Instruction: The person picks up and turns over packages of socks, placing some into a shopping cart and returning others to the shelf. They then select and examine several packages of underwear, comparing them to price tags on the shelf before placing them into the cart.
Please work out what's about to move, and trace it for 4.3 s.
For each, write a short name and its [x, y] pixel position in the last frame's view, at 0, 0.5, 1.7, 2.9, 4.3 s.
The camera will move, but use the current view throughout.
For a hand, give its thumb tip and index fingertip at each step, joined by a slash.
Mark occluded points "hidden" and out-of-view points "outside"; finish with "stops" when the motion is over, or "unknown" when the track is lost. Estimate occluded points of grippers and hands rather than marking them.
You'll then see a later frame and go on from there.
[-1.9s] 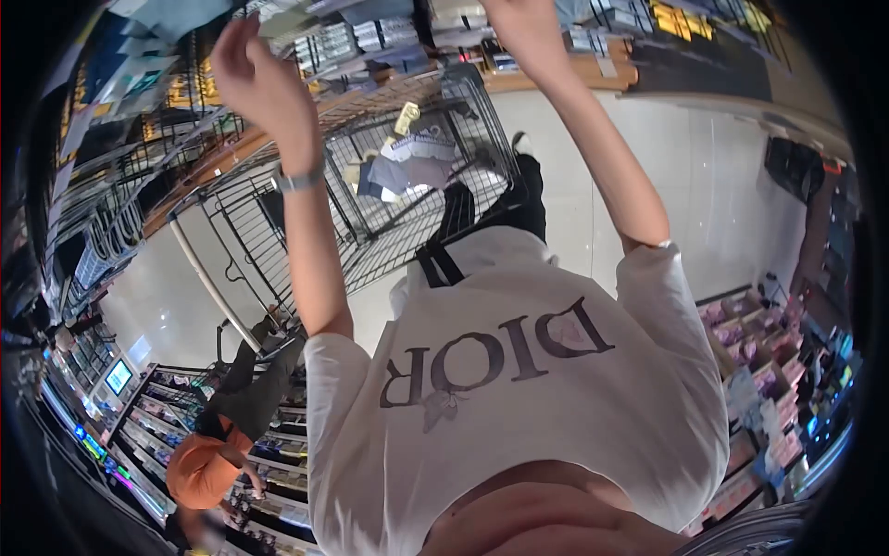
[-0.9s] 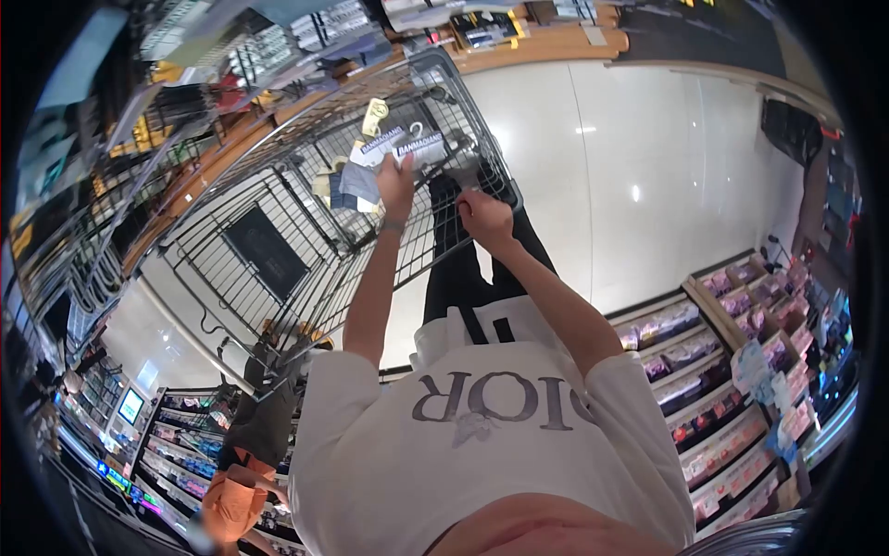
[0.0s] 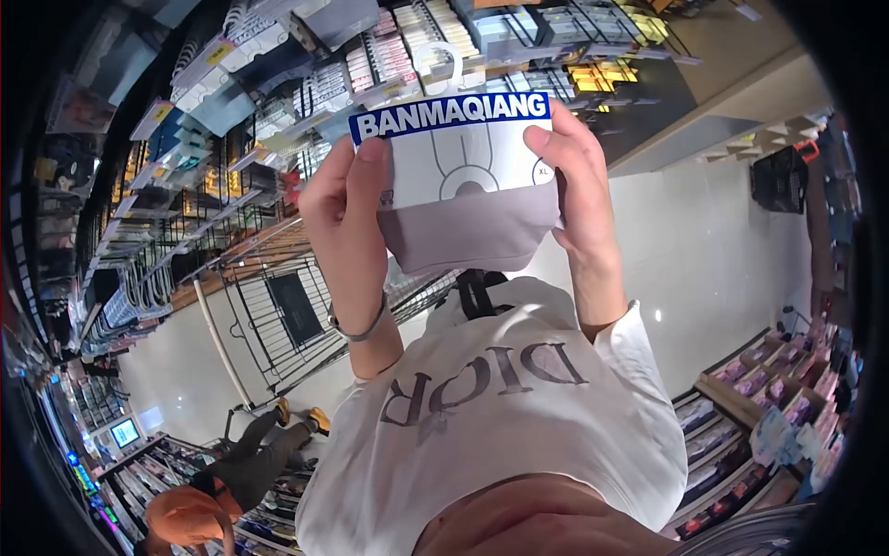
mauve-gray BANMAQIANG underwear package: [458, 183] [435, 110] [546, 121] [413, 136] [375, 241]
left hand: [365, 146]/[391, 145] [522, 17]/[583, 73] [671, 61]/[700, 115] [611, 19]/[628, 47] [311, 232]/[350, 216]
right hand: [531, 130]/[506, 117] [564, 168]/[554, 100] [682, 204]/[693, 153] [778, 517]/[783, 504] [380, 197]/[384, 190]

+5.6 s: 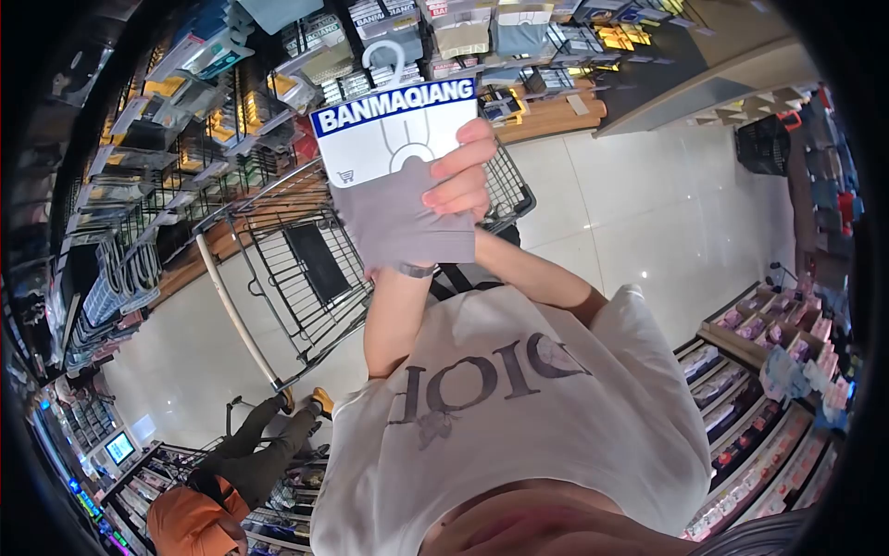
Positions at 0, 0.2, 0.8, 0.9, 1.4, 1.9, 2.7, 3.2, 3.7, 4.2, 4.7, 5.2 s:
mauve-gray BANMAQIANG underwear package: [403, 170] [448, 166] [515, 218] [521, 215] [460, 146] [475, 113] [472, 98] [464, 93] [469, 94] [470, 94] [473, 129] [462, 125]
left hand: [442, 125]/[454, 140] [476, 116]/[505, 138] [557, 175]/[570, 202] [558, 172]/[575, 201] [427, 131]/[431, 134] [378, 28]/[383, 28] [385, 37]/[386, 38] stops
right hand: [383, 224]/[371, 241] [373, 330]/[364, 338] [400, 360]/[400, 370] [401, 354]/[402, 366] [497, 121]/[463, 127] [492, 96]/[492, 92] [489, 77]/[490, 76] [482, 81]/[486, 73] [492, 91]/[495, 74] [492, 91]/[497, 76] [491, 118]/[491, 109] [481, 114]/[481, 104]

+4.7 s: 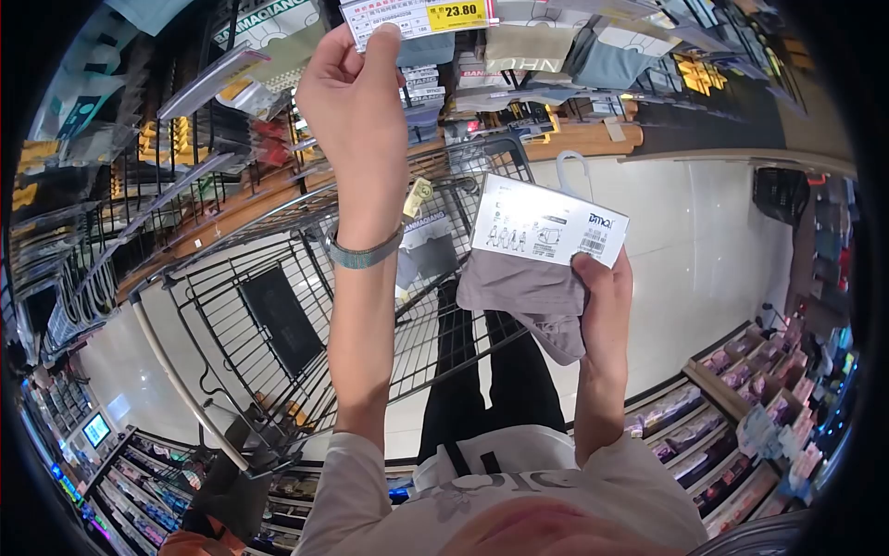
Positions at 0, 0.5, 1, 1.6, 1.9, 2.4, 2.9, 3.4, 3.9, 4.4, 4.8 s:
mauve-gray BANMAQIANG underwear package: [539, 260] [521, 252] [471, 247] [376, 220] [343, 208] [340, 203] [345, 216] [550, 233] [635, 221] [673, 180] [706, 169]
white and yellow 23.80 price tag: [417, 17] [416, 19] [189, 118] [182, 122] [206, 106] [215, 97] [215, 94] [397, 5] [397, 5] [397, 5] hidden
white and yellow 23.80 price tag: [615, 5] [615, 5] [615, 5] [615, 5] hidden hidden hidden hidden [591, 14] [584, 5] [584, 5]
left hand: [389, 28]/[392, 30] [388, 34]/[389, 31] [201, 111]/[214, 111] [206, 105]/[225, 129] [211, 103]/[233, 126] [214, 105]/[232, 127] [211, 107]/[233, 123] [504, 65]/[505, 53] [608, 25]/[596, 37] [633, 34]/[631, 36] [683, 46]/[679, 69]
right hand: [578, 256]/[575, 223] [564, 245]/[562, 211] [507, 239]/[502, 207] [407, 201]/[408, 177] [377, 188]/[380, 161] [369, 191]/[370, 159] [373, 213]/[382, 169] [584, 234]/[583, 201] [661, 217]/[652, 200] [698, 175]/[684, 157] [730, 170]/[717, 152]

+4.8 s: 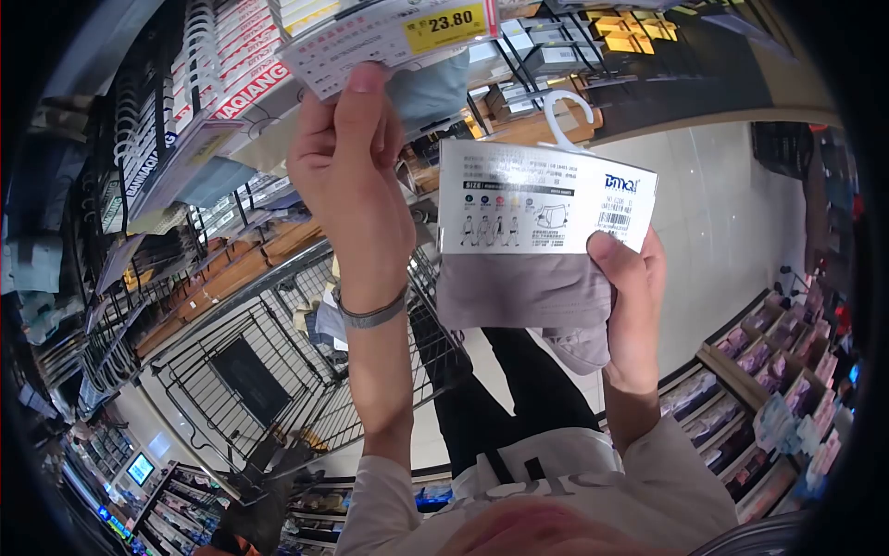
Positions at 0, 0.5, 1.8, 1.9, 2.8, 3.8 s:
mauve-gray BANMAQIANG underwear package: [535, 250] [554, 255] [516, 264] [516, 262] [507, 269] [513, 264]
left hand: [363, 65]/[374, 118] [389, 181]/[400, 171] [420, 147]/[420, 150] [419, 146]/[420, 151] [416, 154]/[415, 148] [348, 173]/[349, 173]
right hand: [592, 240]/[576, 200] [597, 245]/[580, 227] [547, 254]/[536, 236] stops

